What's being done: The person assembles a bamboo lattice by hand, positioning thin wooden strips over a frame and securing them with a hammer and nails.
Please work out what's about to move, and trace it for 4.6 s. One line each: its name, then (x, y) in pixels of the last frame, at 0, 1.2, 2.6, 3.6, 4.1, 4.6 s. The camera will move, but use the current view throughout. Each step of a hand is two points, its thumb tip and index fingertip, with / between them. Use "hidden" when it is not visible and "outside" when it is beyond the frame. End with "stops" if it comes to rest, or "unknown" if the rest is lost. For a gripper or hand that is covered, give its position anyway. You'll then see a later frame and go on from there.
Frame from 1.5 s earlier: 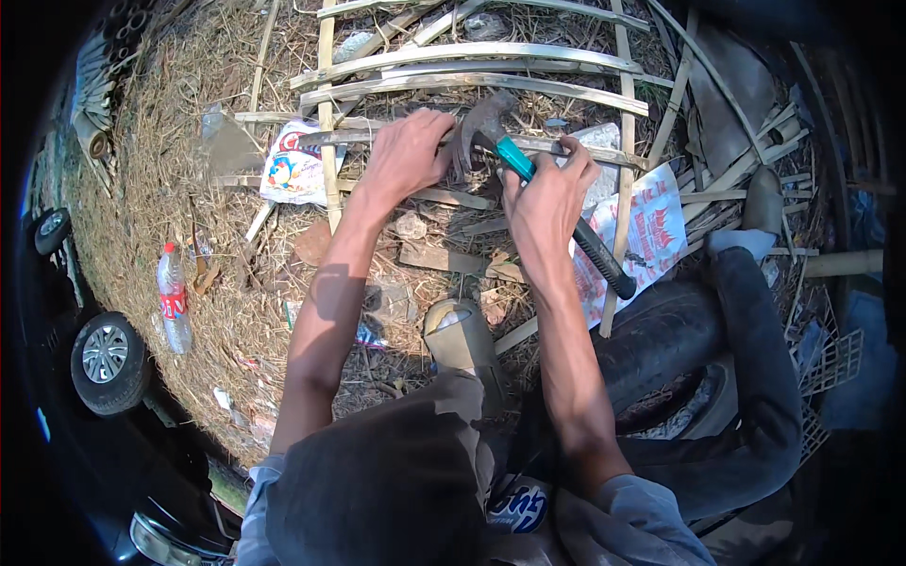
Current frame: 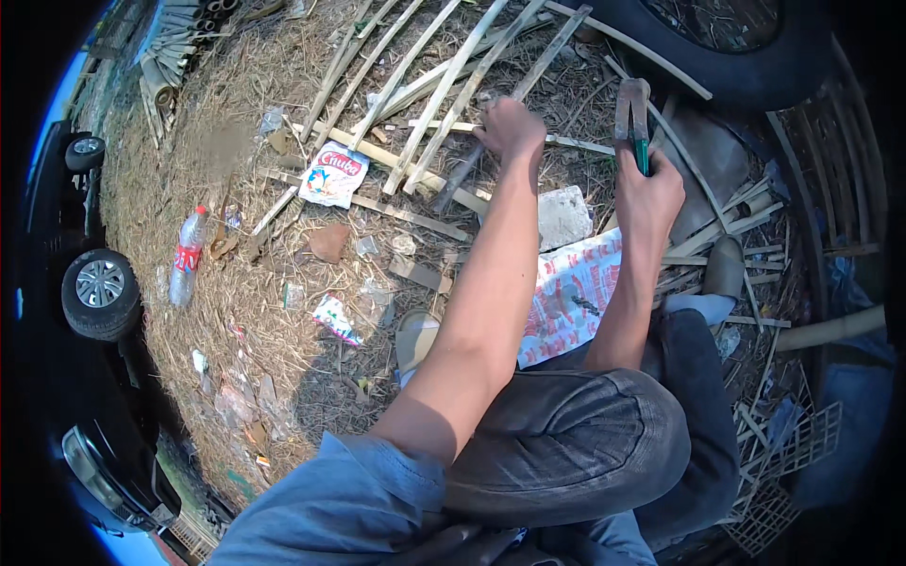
claw hammer with teal and black handle: (638, 141) (555, 224) (582, 221) (586, 244) (595, 255) (633, 294)
bamboo lattice frame: (453, 78) (442, 119) (459, 130) (444, 141) (423, 156) (395, 177)
pale concrete block: (561, 218) (561, 218) (561, 218) (561, 218) (538, 220) (534, 221)
left hand: (522, 109)/(515, 108) (468, 210)/(446, 194) (510, 213)/(471, 211) (510, 228)/(470, 219) (483, 239)/(438, 253) (408, 260)/(388, 258)
right hand: (624, 141)/(634, 164) (518, 214)/(549, 235) (560, 214)/(579, 238) (560, 224)/(574, 244) (567, 216)/(577, 221) (696, 253)/(677, 255)

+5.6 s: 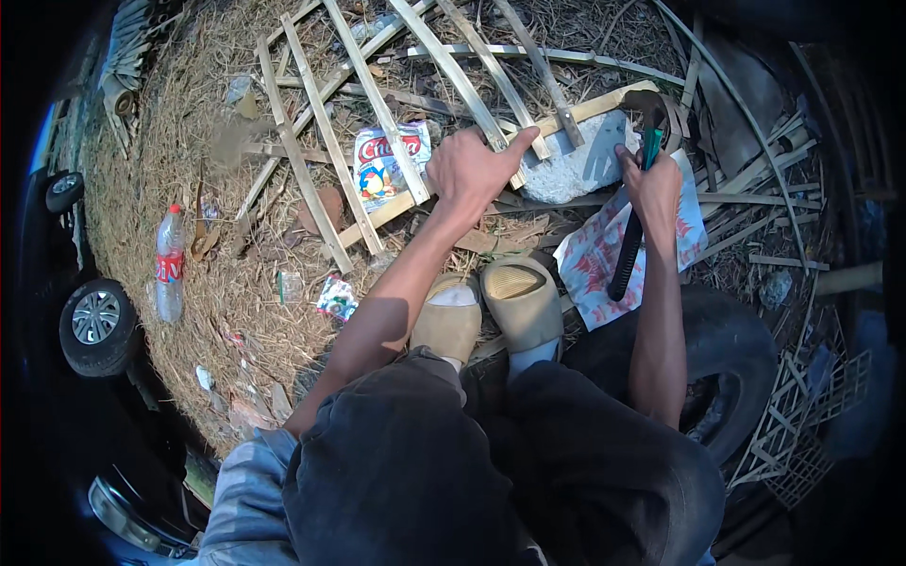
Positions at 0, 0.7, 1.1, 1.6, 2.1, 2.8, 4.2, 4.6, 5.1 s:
claw hammer with teal and black handle: (644, 177) (615, 187) (671, 191) (620, 195) (632, 197) (663, 197) (573, 181) (636, 180) (577, 163)
bamboo lattice frame: (411, 85) (391, 95) (394, 95) (389, 92) (401, 82) (387, 79) (373, 68) (464, 62) (458, 66)
pale concrete block: (573, 158) (535, 169) stops
left hand: (535, 137)/(486, 152) (507, 157)/(440, 145) (478, 161)/(444, 167) (340, 144)/(298, 154) (318, 123)/(311, 125) (301, 111)/(283, 109) (446, 163)/(400, 157) (524, 144)/(472, 125) (517, 170)/(499, 109)
right hand: (617, 147)/(641, 171) (580, 163)/(605, 187) (645, 149)/(649, 173) (580, 169)/(603, 179) (587, 175)/(608, 176) (653, 132)/(652, 146) (552, 187)/(562, 181) (613, 181)/(624, 175) (560, 170)/(586, 167)

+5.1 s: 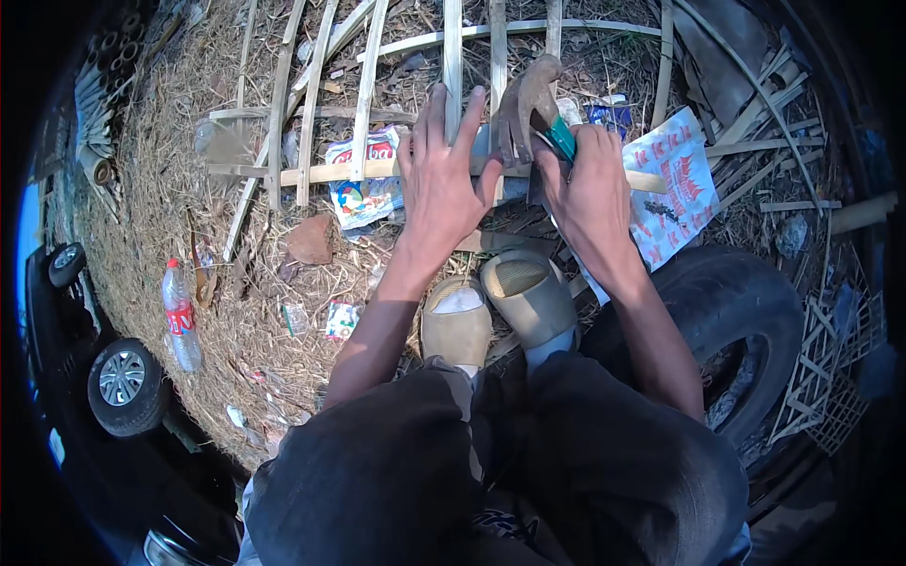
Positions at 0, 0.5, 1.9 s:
claw hammer with teal and black handle: (561, 141) (459, 108) (296, 233)
bamboo lattice frame: (411, 64) (432, 43) (429, 60)
left hand: (498, 160)/(465, 99) (489, 158)/(473, 114) (494, 149)/(497, 105)
right hand: (544, 152)/(572, 143) (449, 123)/(484, 105) (669, 224)/(672, 212)

